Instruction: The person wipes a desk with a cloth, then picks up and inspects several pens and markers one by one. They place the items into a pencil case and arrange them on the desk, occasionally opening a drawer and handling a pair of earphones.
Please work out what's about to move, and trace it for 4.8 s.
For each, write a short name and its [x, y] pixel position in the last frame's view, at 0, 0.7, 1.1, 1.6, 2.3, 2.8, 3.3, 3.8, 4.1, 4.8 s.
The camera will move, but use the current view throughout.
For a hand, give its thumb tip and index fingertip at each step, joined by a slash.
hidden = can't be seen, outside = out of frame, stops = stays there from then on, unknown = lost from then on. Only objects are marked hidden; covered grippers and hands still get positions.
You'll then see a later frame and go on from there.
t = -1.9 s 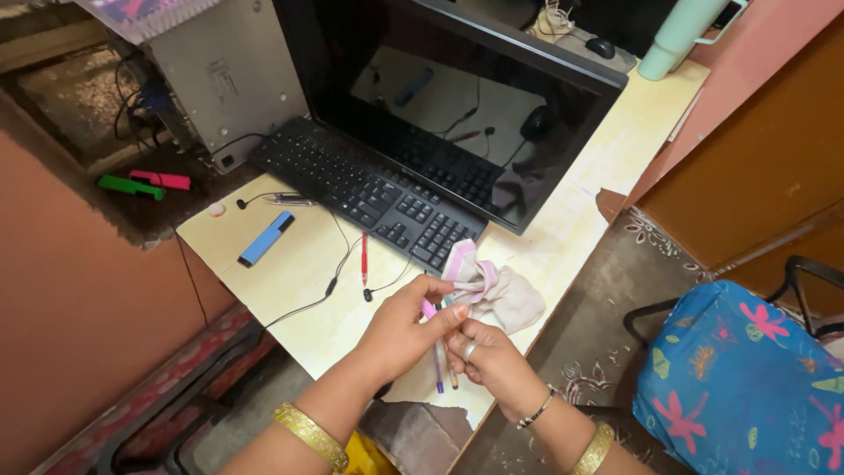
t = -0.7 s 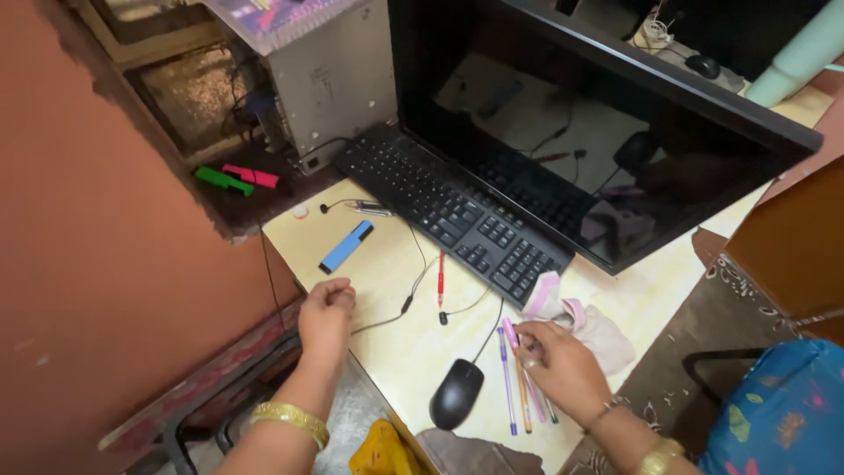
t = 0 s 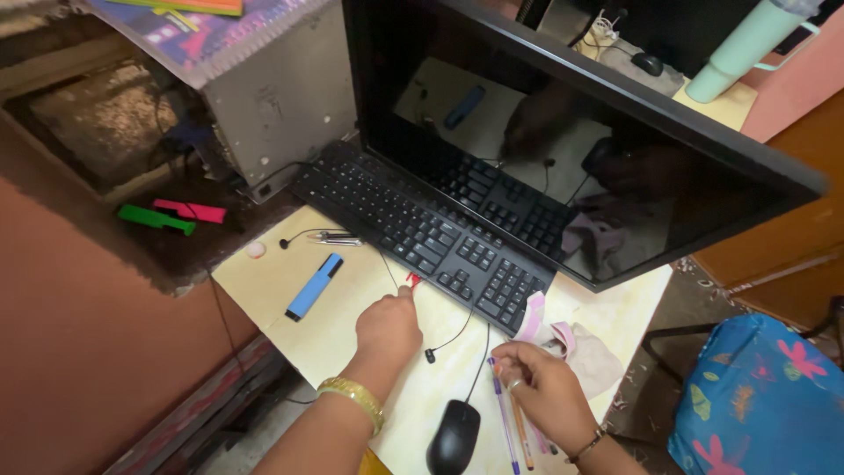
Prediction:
red pen: [410, 286] [457, 366] [535, 391] [536, 379] [563, 401] [523, 350] [582, 346] [589, 354] [574, 359] [550, 370]
black wired earphones: [431, 354] [421, 358] [483, 373] [497, 358] [488, 352] [442, 364] stops
left hand: [403, 322]/[402, 302] [448, 402]/[447, 376] [488, 382]/[482, 339] [526, 347]/[522, 342] [488, 330]/[498, 299] [518, 342]/[523, 329] [491, 344]/[485, 324] [502, 355]/[495, 334] [510, 362]/[502, 339] [537, 296]/[549, 322]
right hand: [504, 373]/[498, 357] [473, 343]/[454, 341] [533, 361]/[517, 356] [537, 381]/[518, 365] [554, 375]/[537, 377] [525, 357]/[507, 370] [638, 341]/[606, 337] [640, 347]/[609, 341] [619, 355]/[594, 349] [566, 382]/[546, 393]

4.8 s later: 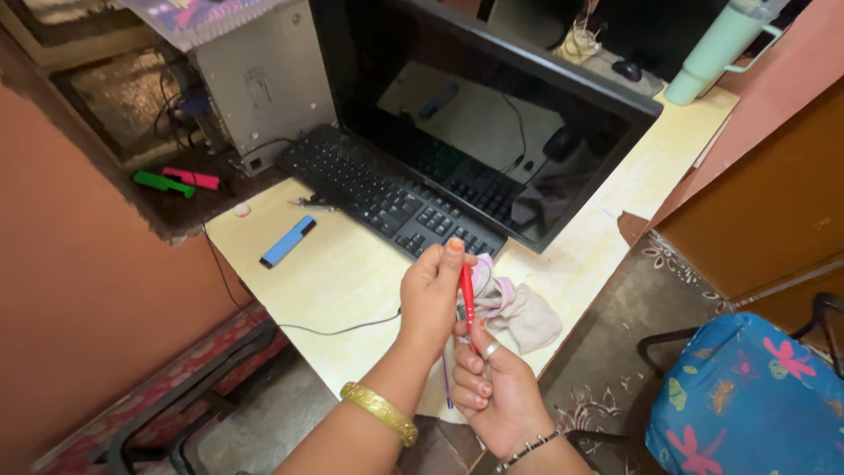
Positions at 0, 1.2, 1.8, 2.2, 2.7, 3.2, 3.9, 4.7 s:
pink pen: [463, 359] [463, 359] [463, 359] [463, 359] [463, 359] [463, 359] [450, 343] hidden
red pen: [470, 314] [476, 367] [476, 367] [476, 367] [476, 367] [476, 367] [458, 348] [458, 347]
metal drawing compass: [314, 203] [314, 203] [312, 218] [325, 232] [343, 284] [345, 281] [339, 262] [339, 262]
left hand: [455, 244]/[470, 272] [322, 290]/[327, 279] [317, 233]/[305, 213] [312, 233]/[317, 227] [328, 268]/[337, 271] [343, 279]/[352, 262] [478, 392]/[454, 343] [469, 388]/[451, 351]
right hand: [482, 325]/[464, 333] [477, 335]/[479, 314] [378, 261]/[377, 259] [396, 234]/[393, 229] [396, 240]/[389, 236] [464, 277]/[452, 274] [467, 371]/[470, 351] [457, 365]/[457, 357]

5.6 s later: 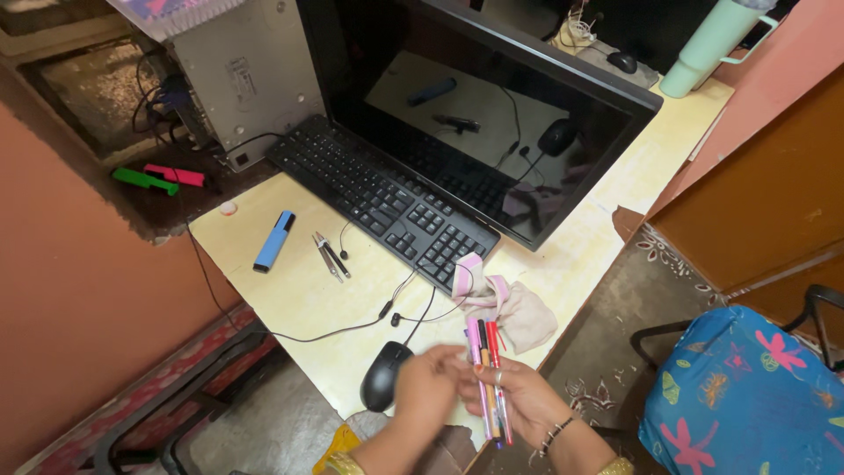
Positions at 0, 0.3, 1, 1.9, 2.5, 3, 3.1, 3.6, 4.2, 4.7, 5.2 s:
pink pen: [480, 373] [467, 392] [441, 373] [286, 220] [141, 207] [98, 179] [103, 177] [88, 156] [97, 171] [93, 168] [97, 178]
red pen: [500, 379] [479, 384] [455, 364] [322, 231] [194, 226] [138, 195] [138, 193] [146, 166] [142, 173] [147, 176] [153, 180]
bunch of pens: [489, 379] [472, 389] [447, 367] [306, 238] [172, 223] [125, 194] [126, 190] [115, 168] [122, 175] stops
green highlighter: [145, 181] [145, 181] [145, 181] [145, 181] [145, 181] [145, 181] [145, 181] hidden hidden [113, 170] [119, 178]
left hand: [455, 365]/[460, 349] [441, 302]/[455, 301] [421, 283]/[426, 281] [325, 267]/[292, 239] [221, 257]/[185, 236] [167, 210]/[114, 211] [166, 206]/[109, 208] [163, 166]/[157, 166] [188, 198]/[187, 197] [174, 190]/[158, 181] [179, 199]/[159, 181]
right hand: [480, 367]/[472, 367] [459, 379]/[452, 373] [432, 359]/[428, 355] [309, 243]/[302, 247] [244, 238]/[245, 232] [270, 244]/[277, 214] [270, 243]/[275, 214] [270, 222]/[275, 213] [271, 228]/[273, 215] stops

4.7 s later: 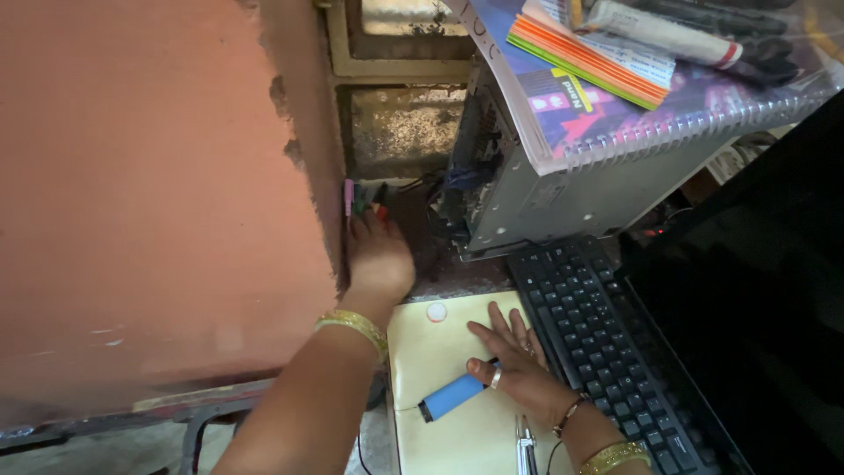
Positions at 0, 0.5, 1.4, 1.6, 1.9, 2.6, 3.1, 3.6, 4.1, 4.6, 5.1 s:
red pen: [381, 215] [383, 220] [378, 251] [378, 251] [378, 251] [382, 239] [405, 229] [361, 196] [371, 222] [371, 222] hidden
blue highlighter: [455, 395] [455, 395] [455, 395] [455, 395] [455, 395] [455, 395] [455, 395] [455, 395] [455, 395] [478, 440] [418, 376]
green highlighter: [360, 206] [360, 214] [359, 229] stops
left hand: [395, 242]/[387, 221] [394, 253]/[387, 222] [385, 353]/[400, 301] [442, 430]/[453, 397] outside/[440, 451] [387, 279]/[385, 273] [402, 272]/[397, 251] [374, 223]/[364, 210] [400, 317]/[401, 309] [473, 468]/[453, 441] [387, 421]/[387, 391]
right hand: [466, 363]/[471, 327] [465, 364]/[471, 329] [468, 369]/[473, 332] [468, 365]/[470, 331] [494, 340]/[495, 315] [508, 465]/[499, 438] [522, 443]/[509, 420] [513, 433]/[504, 415] [556, 437]/[544, 425] outside/[512, 470] [432, 417]/[433, 390]

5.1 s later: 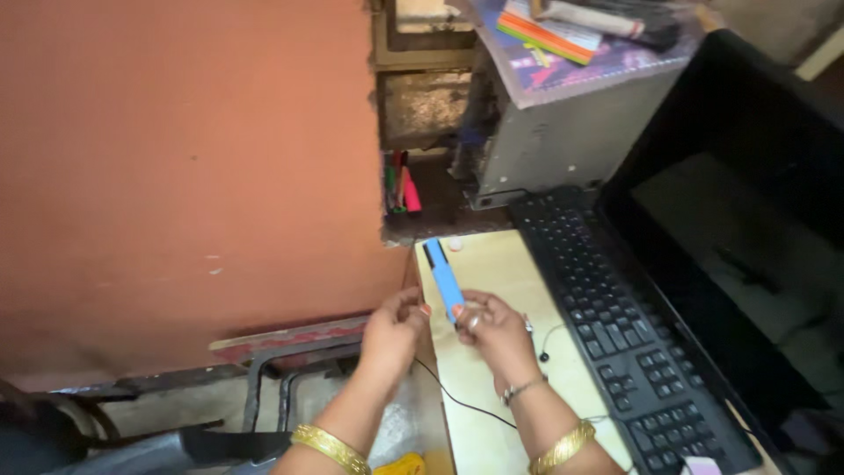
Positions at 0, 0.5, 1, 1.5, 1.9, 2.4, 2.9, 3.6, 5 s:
metal drawing compass: [527, 326] [527, 326] [527, 326] [527, 326] [540, 329] [526, 367] outside outside outside
blue highlighter: [444, 280] [398, 197] [395, 186] [393, 175] stops
left hand: [424, 312]/[422, 297] [390, 315]/[389, 303] [378, 325]/[384, 312] [453, 335]/[455, 319] [551, 375]/[530, 322] [499, 369]/[494, 357] outside/[601, 474] outside outside
right hand: [457, 314]/[456, 301] [405, 220]/[408, 211] [402, 200]/[402, 186] [489, 330]/[487, 313] [617, 443]/[612, 420] outside/[622, 462] outside outside outside

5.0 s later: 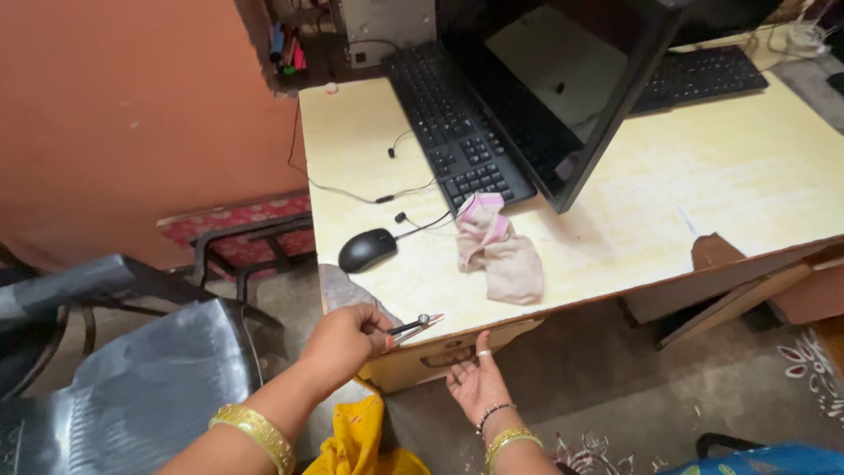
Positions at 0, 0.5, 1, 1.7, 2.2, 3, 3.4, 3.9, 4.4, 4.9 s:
metal drawing compass: [411, 327] [439, 348] [452, 346] [452, 346] hidden hidden hidden hidden hidden hidden
wooden desk drawer: [451, 354] [463, 358] [465, 355] [465, 355] [465, 355] [465, 355] [459, 361] [488, 359] [487, 356] [488, 405]
left hand: [390, 342]/[388, 336] [401, 363]/[397, 349] [407, 348]/[413, 344] [367, 186]/[370, 173] [343, 113]/[345, 87] [385, 212]/[392, 206] [448, 341]/[458, 335] [460, 355]/[467, 351] [452, 360]/[452, 355] [444, 389]/[447, 382]
right hand: [485, 333]/[462, 341] [492, 355]/[472, 366] [495, 367]/[500, 368] [480, 316]/[486, 292] [487, 333]/[497, 303] [479, 330]/[486, 301] [477, 331]/[482, 324] [484, 374]/[480, 369] [477, 365]/[474, 361] [490, 418]/[487, 414]

